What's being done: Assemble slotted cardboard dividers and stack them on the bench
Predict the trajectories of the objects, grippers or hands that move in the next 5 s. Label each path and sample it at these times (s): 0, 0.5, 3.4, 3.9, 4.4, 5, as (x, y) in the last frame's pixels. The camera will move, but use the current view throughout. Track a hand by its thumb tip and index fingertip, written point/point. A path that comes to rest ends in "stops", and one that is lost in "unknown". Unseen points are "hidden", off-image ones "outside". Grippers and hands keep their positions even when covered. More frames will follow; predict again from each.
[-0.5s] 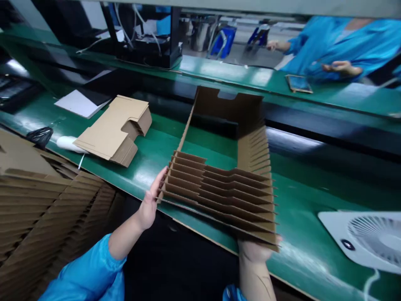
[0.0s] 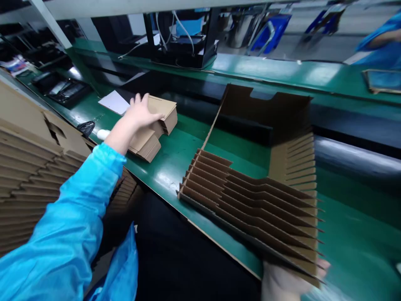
slotted cardboard frame with dividers: (251, 175) (251, 174) (256, 139) stops
bunch of flat cardboard dividers: (150, 117) hidden (251, 213) (255, 212) (248, 203) (212, 221)

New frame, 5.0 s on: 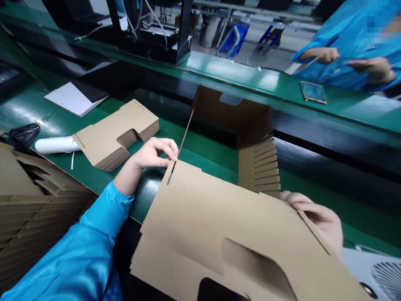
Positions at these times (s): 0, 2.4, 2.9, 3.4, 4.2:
bunch of flat cardboard dividers: (194, 272) (235, 254) (219, 268) (226, 252) (226, 244)
notched cardboard divider: (241, 227) (225, 188) hidden hidden hidden
notched cardboard divider: hidden hidden (234, 219) (248, 203) (241, 176)
left hand: (174, 168)/(174, 163) (158, 165)/(172, 154) (178, 155)/(185, 146) (180, 156)/(178, 153) (180, 155)/(172, 152)
right hand: (290, 214)/(291, 211) (322, 227)/(302, 210) (315, 218)/(303, 211) (287, 207)/(284, 203) (274, 198)/(280, 200)

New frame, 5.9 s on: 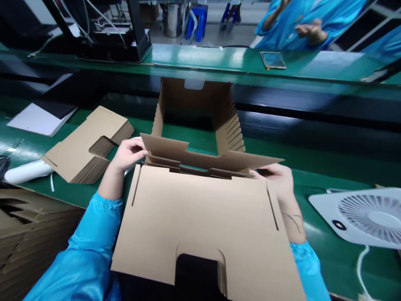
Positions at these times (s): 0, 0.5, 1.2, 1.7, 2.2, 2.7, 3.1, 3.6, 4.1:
bunch of flat cardboard dividers: (204, 226) (210, 223) (210, 220) (205, 219) (208, 240) (204, 243) (209, 225) stops
notched cardboard divider: (204, 159) (213, 158) (201, 164) (202, 164) hidden hidden hidden hidden hidden
notched cardboard divider: hidden hidden hidden hidden (211, 198) (218, 192) (223, 144) (217, 153) (211, 160)
left hand: (150, 155)/(146, 152) (149, 153)/(146, 153) (153, 160)/(150, 159) (130, 173)/(148, 153) (143, 151)/(145, 150) (147, 152)/(146, 153) (147, 149)/(145, 152) (149, 152)/(146, 152) (148, 152)/(145, 151)

